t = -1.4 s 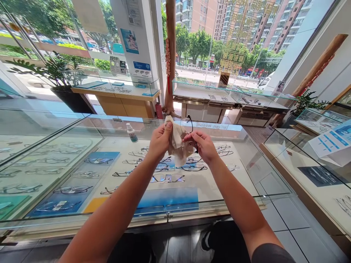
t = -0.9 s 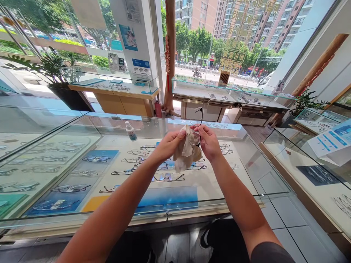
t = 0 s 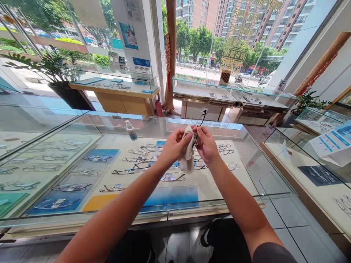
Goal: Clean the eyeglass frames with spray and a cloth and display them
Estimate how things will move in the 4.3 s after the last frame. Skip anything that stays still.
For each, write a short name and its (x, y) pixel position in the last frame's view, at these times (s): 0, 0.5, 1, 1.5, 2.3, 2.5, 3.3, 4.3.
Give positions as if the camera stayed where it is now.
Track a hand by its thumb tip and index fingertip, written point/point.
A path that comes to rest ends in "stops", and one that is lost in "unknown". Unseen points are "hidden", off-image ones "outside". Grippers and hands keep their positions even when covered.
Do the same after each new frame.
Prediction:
left hand: (193, 133)/(191, 135) (198, 142)/(197, 135) (195, 135)/(195, 135) (194, 137)/(196, 134) (187, 130)/(187, 140) (195, 142)/(197, 138) (189, 131)/(191, 138) (196, 142)/(199, 135)

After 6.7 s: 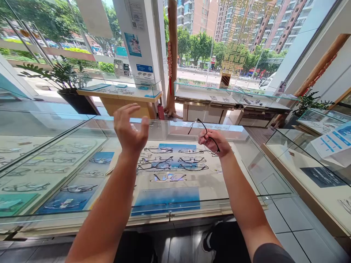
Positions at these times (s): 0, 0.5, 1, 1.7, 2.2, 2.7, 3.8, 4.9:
beige cleaning cloth: (118, 142) (119, 157) stops
black half-rim eyeglasses: (206, 134) (199, 145) (186, 125) stops
left hand: (149, 120)/(142, 109) (195, 152)/(192, 131) (181, 135)/(167, 116) (181, 131)/(166, 117) (179, 129)/(168, 116) (180, 130)/(170, 120) (182, 131)/(167, 119) (178, 128)/(169, 118)
right hand: (207, 134)/(207, 138) (201, 145)/(202, 149) (203, 135)/(209, 119) (196, 132)/(202, 119) (197, 131)/(203, 119) (198, 130)/(205, 118) (196, 132)/(200, 123) (197, 132)/(201, 120)

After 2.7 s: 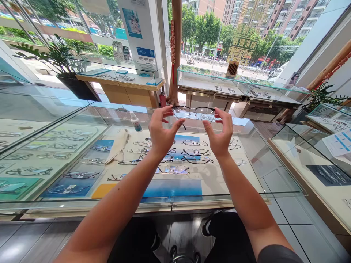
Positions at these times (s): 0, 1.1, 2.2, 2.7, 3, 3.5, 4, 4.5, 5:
black half-rim eyeglasses: (194, 113) (191, 113) (190, 112) (190, 113) (190, 112) (190, 111) (190, 111) (187, 110) (189, 113)
left hand: (185, 119)/(173, 107) (187, 120)/(170, 106) (182, 117)/(173, 105) (186, 120)/(172, 105) (185, 118)/(171, 105) (183, 117)/(172, 105) (185, 122)/(169, 105) (183, 119)/(167, 101) (187, 123)/(169, 106)
right hand: (205, 121)/(213, 107) (202, 122)/(207, 112) (203, 122)/(208, 109) (200, 123)/(206, 111) (201, 122)/(207, 111) (203, 122)/(208, 109) (210, 118)/(208, 108) (208, 121)/(206, 108) (212, 117)/(207, 112)

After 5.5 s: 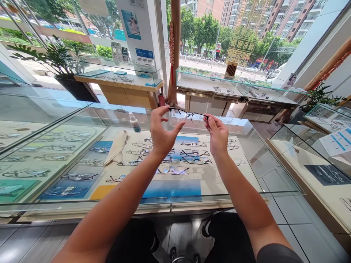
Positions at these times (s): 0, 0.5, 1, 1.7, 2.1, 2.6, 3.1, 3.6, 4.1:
black half-rim eyeglasses: (188, 115) (187, 114) (188, 115) (196, 129) (196, 134) (240, 147) (241, 171) (235, 162) (235, 162)
left hand: (186, 123)/(170, 107) (185, 123)/(171, 107) (187, 124)/(174, 107) (192, 136)/(188, 114) (190, 137)/(188, 114) (184, 122)/(181, 115) (188, 127)/(186, 126) (187, 128)/(185, 130) (187, 129)/(184, 132)
right hand: (210, 117)/(206, 116) (209, 117)/(207, 117) (209, 118)/(207, 116) (197, 131)/(196, 134) (196, 133)/(193, 135) (232, 138)/(230, 139) (237, 148)/(241, 151) (233, 149)/(234, 150) (231, 147)/(227, 146)

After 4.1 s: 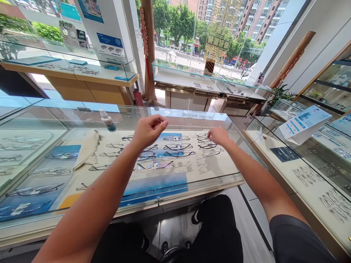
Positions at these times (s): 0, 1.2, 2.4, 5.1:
thin dark-framed eyeglasses: (207, 142) (169, 126) (179, 126) (189, 114)
small spray bottle: (108, 122) (108, 122) (108, 122) (118, 111)
left hand: (167, 124)/(164, 128) (175, 128)/(171, 128) (158, 115)/(154, 115) (103, 92)/(125, 109)
right hand: (211, 139)/(208, 139) (177, 126)/(174, 124) (183, 125)/(185, 127) (186, 117)/(188, 118)

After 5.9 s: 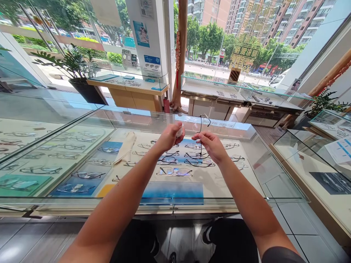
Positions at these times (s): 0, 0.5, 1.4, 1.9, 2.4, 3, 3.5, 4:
beige cleaning cloth: (125, 148) (125, 148) (125, 148) (125, 148) hidden hidden hidden (133, 135)
small spray bottle: (179, 132) (181, 133) (187, 141) (153, 114) (145, 121) (148, 125) stops
left hand: (183, 120)/(179, 139) (186, 123)/(181, 141) (196, 137)/(182, 150) (161, 114)/(158, 117) (150, 127)/(147, 122) (152, 132)/(149, 124) unknown
right hand: (199, 134)/(196, 138) (195, 139)/(192, 142) (205, 130)/(202, 134) (206, 130)/(202, 133) (204, 131)/(201, 134) (204, 132)/(202, 135) stops

